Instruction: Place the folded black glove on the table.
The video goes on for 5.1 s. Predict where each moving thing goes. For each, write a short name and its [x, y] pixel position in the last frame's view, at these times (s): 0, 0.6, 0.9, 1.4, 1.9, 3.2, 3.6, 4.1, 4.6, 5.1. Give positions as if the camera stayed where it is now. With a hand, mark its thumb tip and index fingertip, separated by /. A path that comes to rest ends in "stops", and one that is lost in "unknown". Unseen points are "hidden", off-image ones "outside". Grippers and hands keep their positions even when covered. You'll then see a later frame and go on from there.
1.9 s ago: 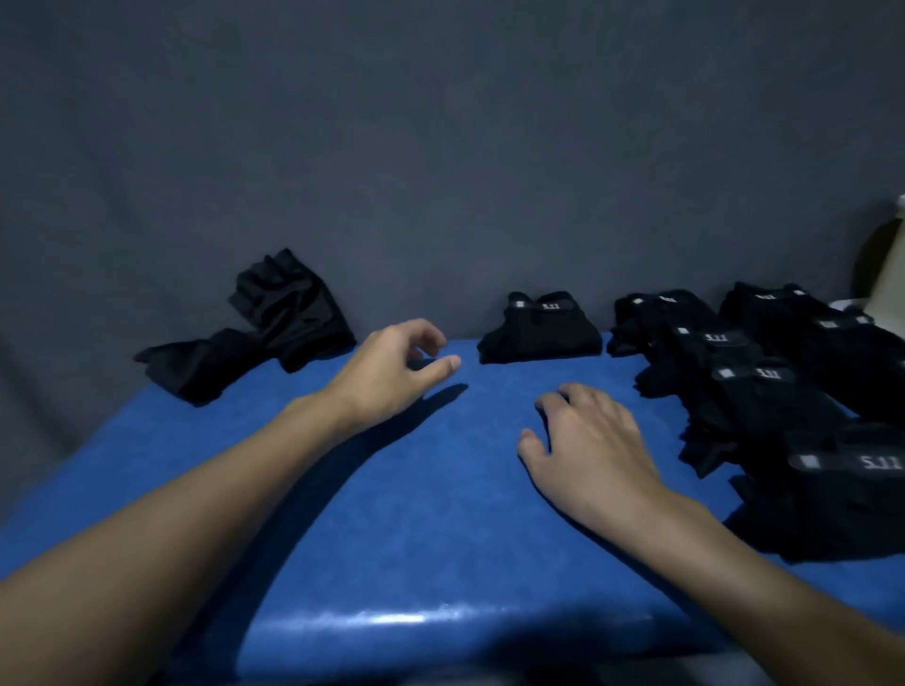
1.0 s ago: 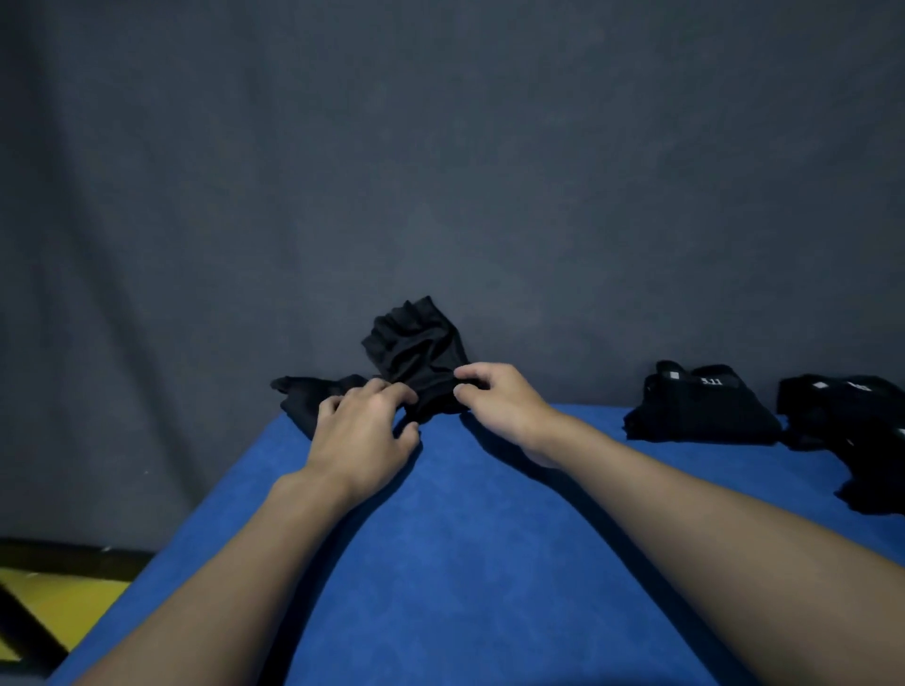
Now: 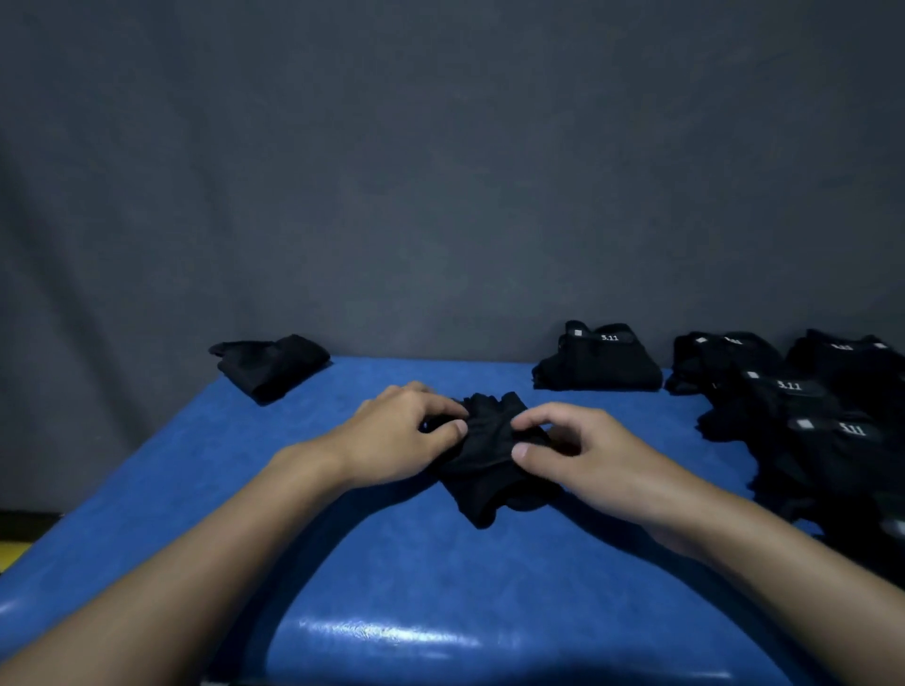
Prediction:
black fingerless glove: [489, 455] [484, 441] [483, 436] [493, 458] [490, 456] [499, 491] stops
black fingerless glove: [271, 365] [271, 365] [271, 365] [271, 365] [271, 365] [271, 365] [283, 359] [329, 360] [334, 341] [365, 364]
left hand: [467, 421]/[471, 411] [455, 406]/[468, 410] [461, 429]/[466, 415] [472, 430]/[472, 405] [471, 473]/[461, 404] [310, 392]/[304, 351] [282, 384]/[285, 358] [318, 347]/[325, 330] [330, 297]/[329, 274] [357, 302]/[353, 260]
right hand: [507, 448]/[502, 435] [460, 528]/[473, 490] [464, 498]/[469, 508] [510, 422]/[502, 392] [511, 470]/[518, 407] [358, 423]/[363, 383] [327, 405]/[332, 368] [347, 349]/[341, 350] [362, 328]/[364, 278] [402, 329]/[373, 307]

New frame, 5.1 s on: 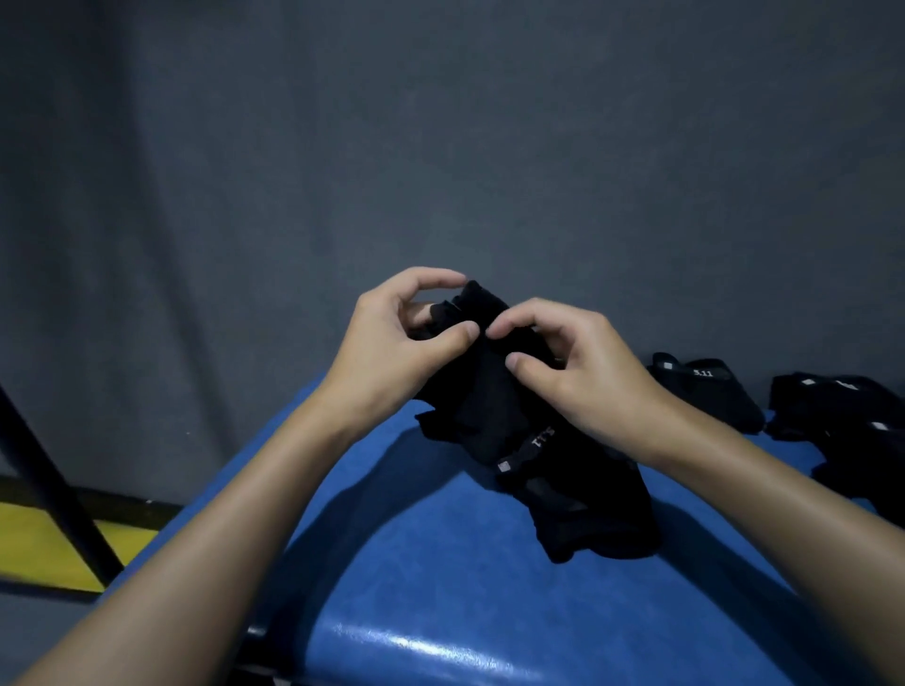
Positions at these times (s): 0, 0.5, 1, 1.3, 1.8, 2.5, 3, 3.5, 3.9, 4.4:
black fingerless glove: [484, 389] [583, 408] [607, 453] [608, 463] [611, 472] [620, 469] [632, 487] [612, 479] [609, 472] [616, 486]
left hand: [468, 326]/[466, 286] [519, 368]/[508, 344] [536, 384]/[543, 350] [534, 408]/[552, 391] [542, 427]/[551, 427] [548, 447]/[554, 422] [566, 489]/[569, 443] [512, 453]/[523, 448] [513, 439]/[519, 447] [571, 472]/[559, 435]
right hand: [510, 355]/[487, 333] [593, 395]/[591, 327] [601, 447]/[597, 397] [596, 458]/[596, 432] [619, 452]/[616, 447] [640, 460]/[629, 441] [650, 470]/[618, 471] [637, 472]/[614, 462] [635, 473]/[626, 446] [623, 502]/[609, 454]

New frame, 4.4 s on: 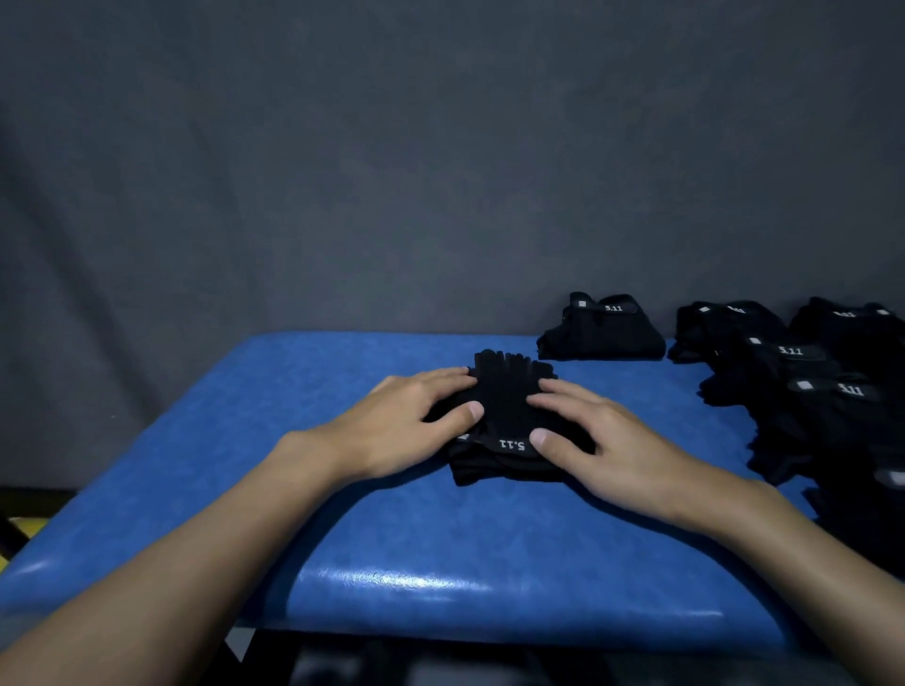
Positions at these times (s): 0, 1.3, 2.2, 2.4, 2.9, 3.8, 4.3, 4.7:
black fingerless glove: [505, 468] [520, 378] [511, 398] [511, 398] [603, 403] [665, 390] [798, 437] [847, 439]
black fingerless glove: [505, 407] [521, 413] [511, 370] [513, 367] [608, 374] [671, 362] [813, 410] [847, 479]
left hand: [481, 405]/[479, 375] [483, 405]/[493, 378] [485, 376]/[472, 347] [487, 380]/[473, 357] [578, 399]/[562, 358] [625, 366]/[587, 306] outside [735, 420]/[749, 413]
right hand: [528, 427]/[522, 388] [551, 405]/[545, 352] [529, 357]/[536, 341] [528, 374]/[540, 329] [615, 398]/[629, 342] [668, 390]/[667, 347] outside [867, 457]/[813, 406]

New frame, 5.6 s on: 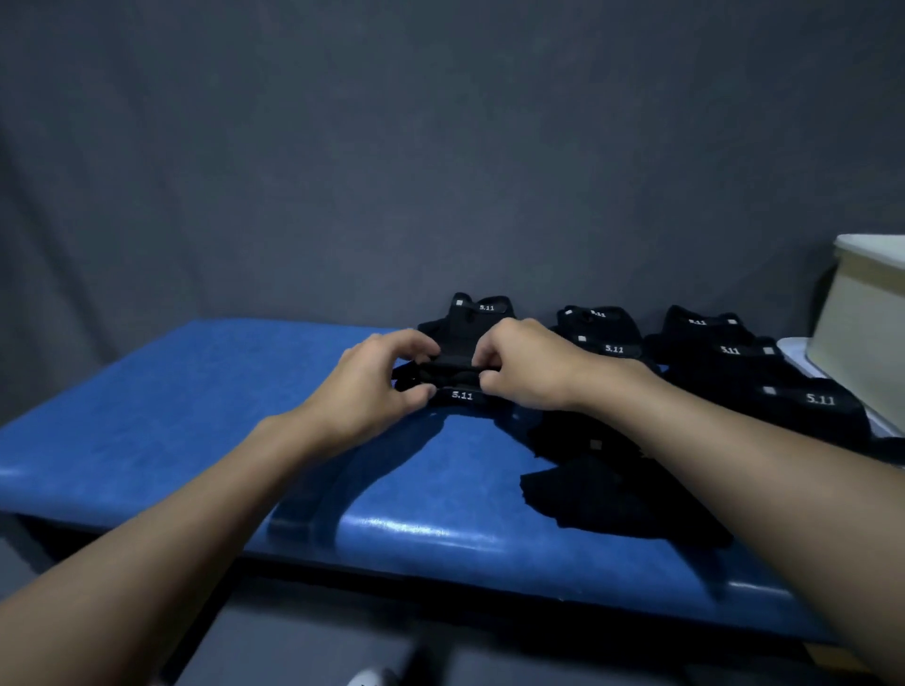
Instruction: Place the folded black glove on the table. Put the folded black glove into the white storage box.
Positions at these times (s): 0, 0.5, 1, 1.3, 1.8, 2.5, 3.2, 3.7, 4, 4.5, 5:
black fingerless glove: [455, 365] [469, 376] [467, 374] [466, 375] [468, 386] [469, 384] [466, 387] [486, 379] stops
black fingerless glove: [458, 396] [466, 358] [463, 355] [466, 359] [466, 370] [466, 365] [463, 372] [468, 418] stops
folded black 5.11 gloves: [877, 480] [877, 480] [877, 480] [877, 480] [877, 480] [877, 480] [877, 480] [877, 480] [877, 480] [877, 480] [886, 538]
left hand: [430, 387]/[439, 355] [443, 345]/[438, 317] [442, 356]/[433, 352] [444, 355]/[446, 351] [448, 366]/[449, 357] [448, 364]/[442, 338] [445, 361]/[443, 333] [485, 336]/[484, 321] [669, 362]/[670, 362] [882, 496]/[877, 475] [901, 512]/[879, 480]
right hand: [483, 373]/[473, 376] [477, 335]/[476, 347] [471, 330]/[478, 325] [478, 382]/[469, 362] [478, 370]/[463, 364] [471, 363]/[471, 348] [472, 356]/[472, 343] [519, 351]/[516, 340] [705, 374]/[695, 364] outside/[894, 434] outside

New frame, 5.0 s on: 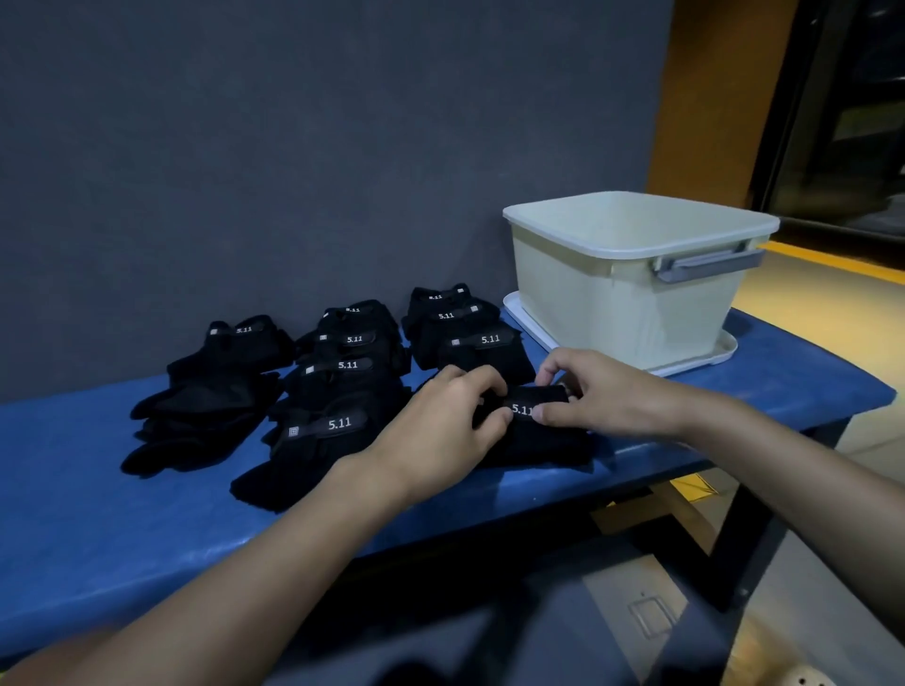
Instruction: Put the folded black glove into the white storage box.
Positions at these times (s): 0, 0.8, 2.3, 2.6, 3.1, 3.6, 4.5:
folded black 5.11 gloves: [534, 429] [534, 436] [574, 268] [561, 285] [569, 293] [571, 285] hidden
left hand: [513, 408]/[508, 389] [529, 407]/[515, 364] [562, 215]/[529, 209] [551, 217]/[528, 214] [561, 211]/[534, 212] [562, 210]/[535, 210] [362, 347]/[369, 333]
right hand: [528, 411]/[538, 396] [548, 426]/[534, 385] [574, 241]/[559, 226] [569, 277]/[551, 257] [569, 297]/[552, 278] [578, 286]/[555, 263] [413, 316]/[403, 307]

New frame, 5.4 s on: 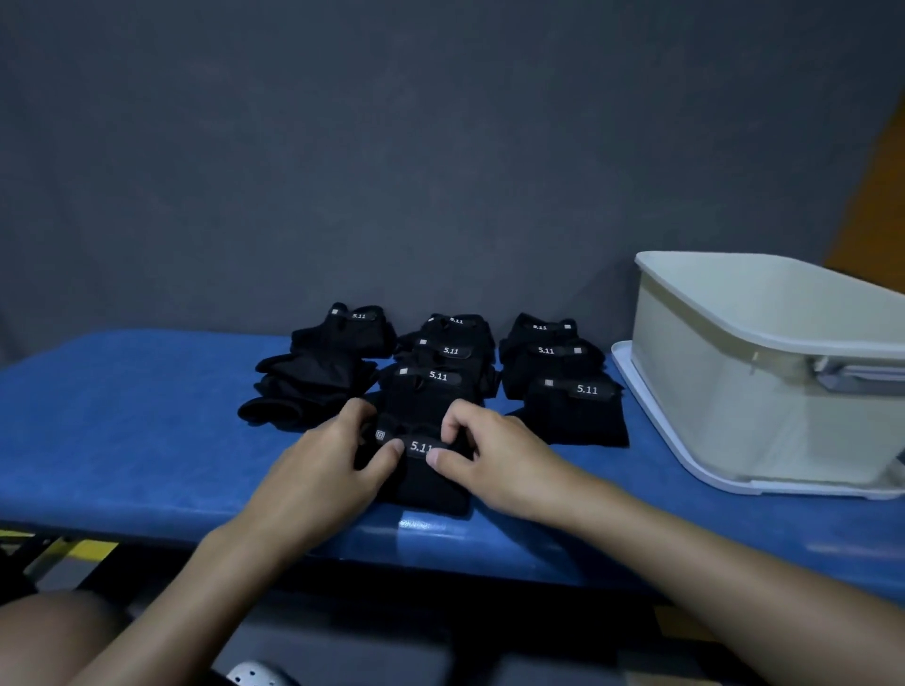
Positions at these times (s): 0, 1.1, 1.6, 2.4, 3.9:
folded black 5.11 gloves: [417, 467] [609, 291] [773, 249] [746, 352] [770, 374]
left hand: [404, 434]/[383, 411] [593, 268]/[597, 201] [714, 221]/[712, 181] [693, 275]/[678, 270] [763, 383]/[752, 355]
right hand: [423, 449]/[446, 442] [614, 279]/[611, 218] [782, 234]/[797, 189] [761, 336]/[750, 305] [883, 313]/[883, 288]

